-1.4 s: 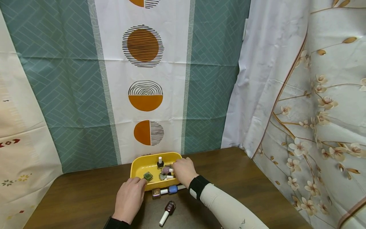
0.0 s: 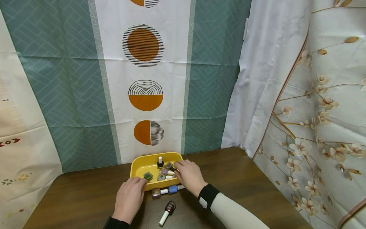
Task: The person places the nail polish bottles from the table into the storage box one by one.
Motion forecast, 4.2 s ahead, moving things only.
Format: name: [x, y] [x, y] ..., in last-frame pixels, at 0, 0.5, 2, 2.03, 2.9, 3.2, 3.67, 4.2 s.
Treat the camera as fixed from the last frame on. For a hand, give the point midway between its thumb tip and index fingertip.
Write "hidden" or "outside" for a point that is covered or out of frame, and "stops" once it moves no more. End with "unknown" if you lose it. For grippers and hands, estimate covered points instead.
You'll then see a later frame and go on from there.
right hand: [173, 169] [173, 174] [170, 200] [170, 200] [165, 209] stops

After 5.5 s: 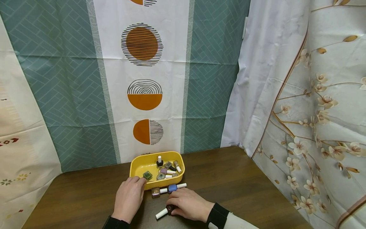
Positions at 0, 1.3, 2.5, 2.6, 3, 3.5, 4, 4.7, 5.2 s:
dark red nail polish bottle with white cap: [168, 209] [167, 203] [167, 184] [166, 182] [165, 174] [165, 168] [164, 165] stops
right hand: [167, 211] [166, 204] [166, 186] [166, 183] [165, 176] [164, 171] [164, 167] stops

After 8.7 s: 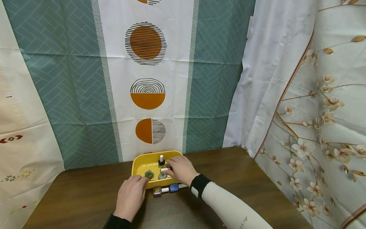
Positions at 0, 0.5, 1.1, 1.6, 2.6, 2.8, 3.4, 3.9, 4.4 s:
right hand: [163, 168] [164, 170] [163, 176] [165, 181] [172, 190] [173, 190] [178, 189] stops

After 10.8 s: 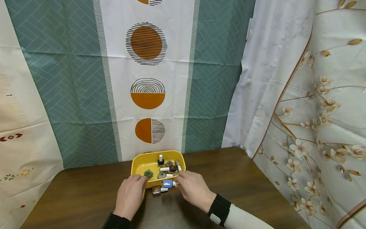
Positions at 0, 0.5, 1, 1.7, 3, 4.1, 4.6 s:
blue nail polish bottle with white cap: [169, 184] [170, 180] [169, 173] [171, 167] [169, 169] stops
right hand: [174, 185] [174, 181] [174, 175] [175, 169] [173, 170] stops

